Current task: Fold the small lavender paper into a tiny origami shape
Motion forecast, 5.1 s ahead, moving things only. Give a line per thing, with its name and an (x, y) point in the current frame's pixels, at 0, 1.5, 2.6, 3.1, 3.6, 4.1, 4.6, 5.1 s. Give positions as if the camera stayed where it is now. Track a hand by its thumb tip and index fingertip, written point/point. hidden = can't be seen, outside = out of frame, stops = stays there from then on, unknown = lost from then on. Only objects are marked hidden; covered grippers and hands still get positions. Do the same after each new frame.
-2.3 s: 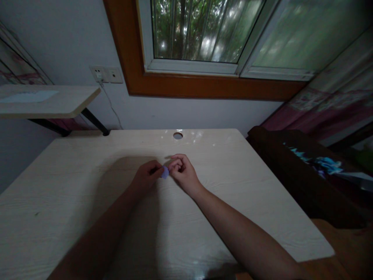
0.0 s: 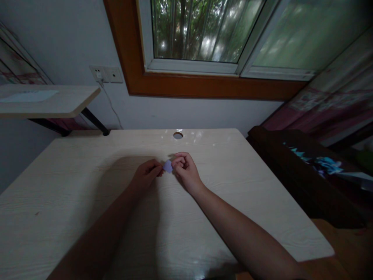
left hand: (162, 167)/(161, 173) (165, 172)/(166, 171) (161, 165)/(162, 166) stops
right hand: (173, 165)/(176, 157) (172, 165)/(175, 158) (167, 169)/(166, 167) (169, 167)/(168, 167) stops

